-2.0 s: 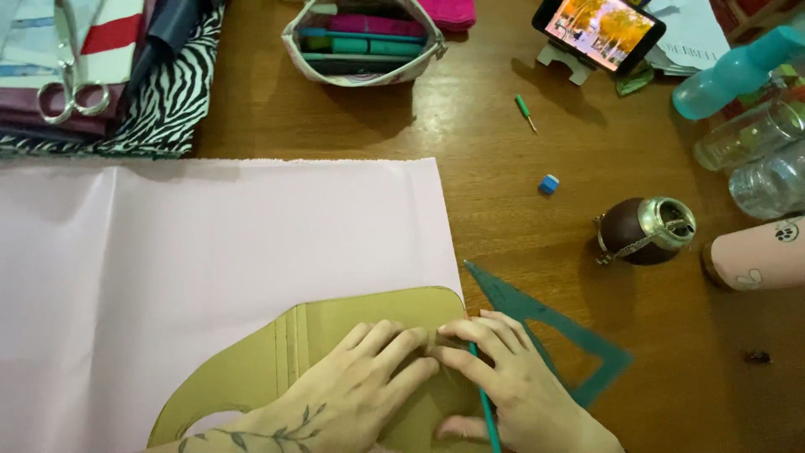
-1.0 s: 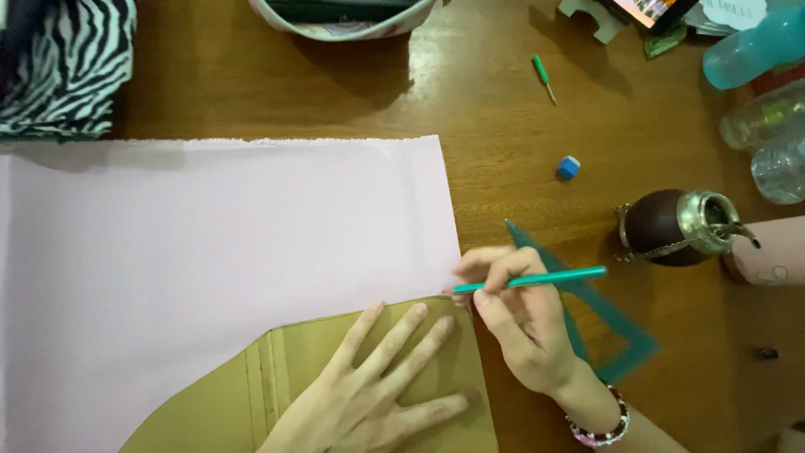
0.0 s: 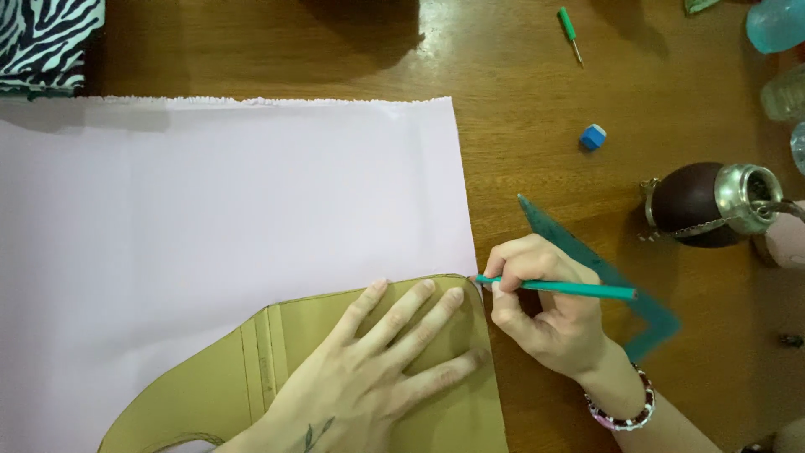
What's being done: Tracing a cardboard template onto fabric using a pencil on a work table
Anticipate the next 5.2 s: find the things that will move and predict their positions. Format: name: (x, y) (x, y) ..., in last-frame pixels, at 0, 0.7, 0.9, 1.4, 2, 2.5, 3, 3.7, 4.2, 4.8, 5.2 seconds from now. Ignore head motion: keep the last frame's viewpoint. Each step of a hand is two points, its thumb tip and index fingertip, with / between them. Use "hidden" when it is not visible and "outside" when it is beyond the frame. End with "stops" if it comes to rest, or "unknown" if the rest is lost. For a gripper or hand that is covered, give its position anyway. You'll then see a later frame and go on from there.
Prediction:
teal pencil: (553, 287) (566, 294) (567, 296) (568, 296) (606, 273) (514, 312) (518, 305) (529, 283) (527, 286) (518, 288) (505, 291)
left hand: (418, 419)/(475, 360) outside/(476, 360) (413, 448)/(476, 361) (416, 440)/(476, 360) (423, 404)/(476, 360) (425, 424)/(483, 363) (380, 440)/(444, 397) (377, 443)/(440, 393) (376, 442)/(439, 392) (375, 446)/(439, 393) outside/(438, 394)
right hand: (496, 283)/(506, 288) (507, 296)/(519, 301) (507, 300)/(518, 307) (510, 306)/(520, 313) (529, 307)/(552, 311) (470, 394)/(463, 295) (477, 363)/(478, 306) (474, 276)/(484, 277) (471, 276)/(479, 280) (461, 282)/(466, 281) (451, 285)/(457, 284)

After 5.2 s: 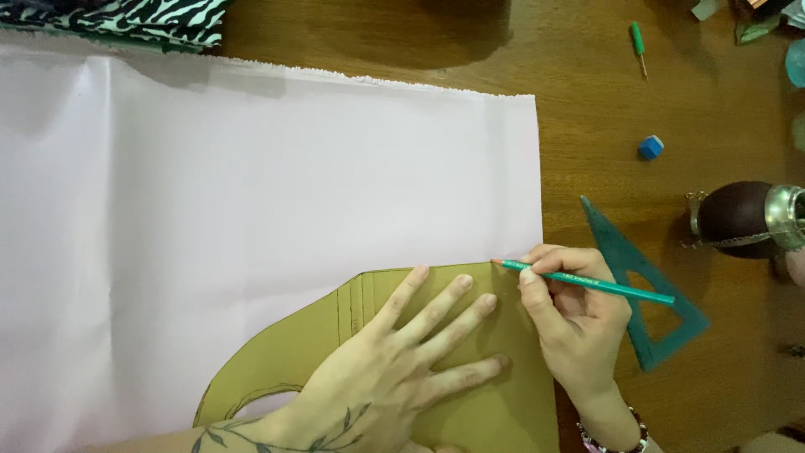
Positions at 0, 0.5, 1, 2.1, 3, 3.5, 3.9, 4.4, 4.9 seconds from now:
teal pencil: (584, 281) (568, 284) (555, 287) (485, 286) (443, 286) (555, 224) (539, 227) (540, 222) (449, 264)
left hand: (444, 439)/(507, 370) (453, 452)/(504, 368) outside/(503, 366) (450, 442)/(506, 369) (449, 444)/(505, 377) (450, 436)/(500, 366) (424, 436)/(470, 370) (388, 419)/(448, 380) (393, 409)/(443, 377)
right hand: (529, 271)/(535, 271) (515, 275)/(519, 277) (503, 278)/(508, 278) (434, 281)/(435, 286) (403, 283)/(403, 283) (503, 223)/(520, 218) (487, 227)/(500, 223) (488, 223)/(504, 218) (387, 270)/(403, 271)

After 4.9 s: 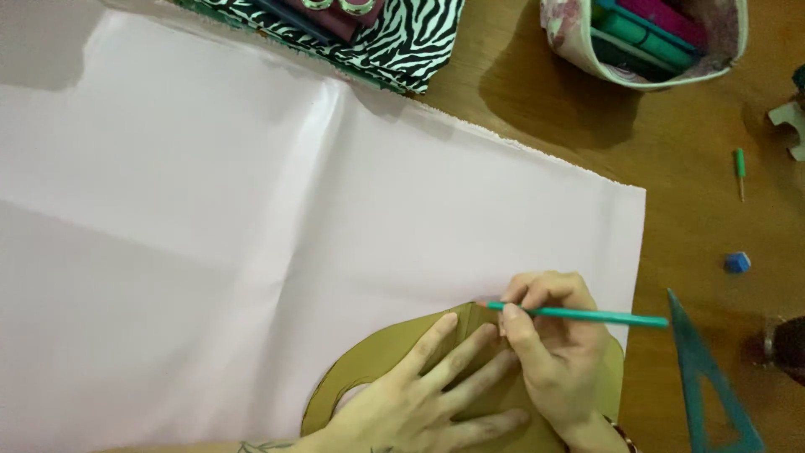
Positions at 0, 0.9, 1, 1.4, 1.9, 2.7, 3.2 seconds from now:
teal pencil: (572, 313) (569, 316) (568, 316) (574, 316) (570, 317) (546, 324) (516, 331)
right hand: (508, 303)/(525, 308) (507, 306)/(512, 313) (506, 307)/(511, 313) (513, 304)/(518, 312) (506, 308)/(513, 314) (488, 315)/(493, 321) (461, 321)/(465, 327)

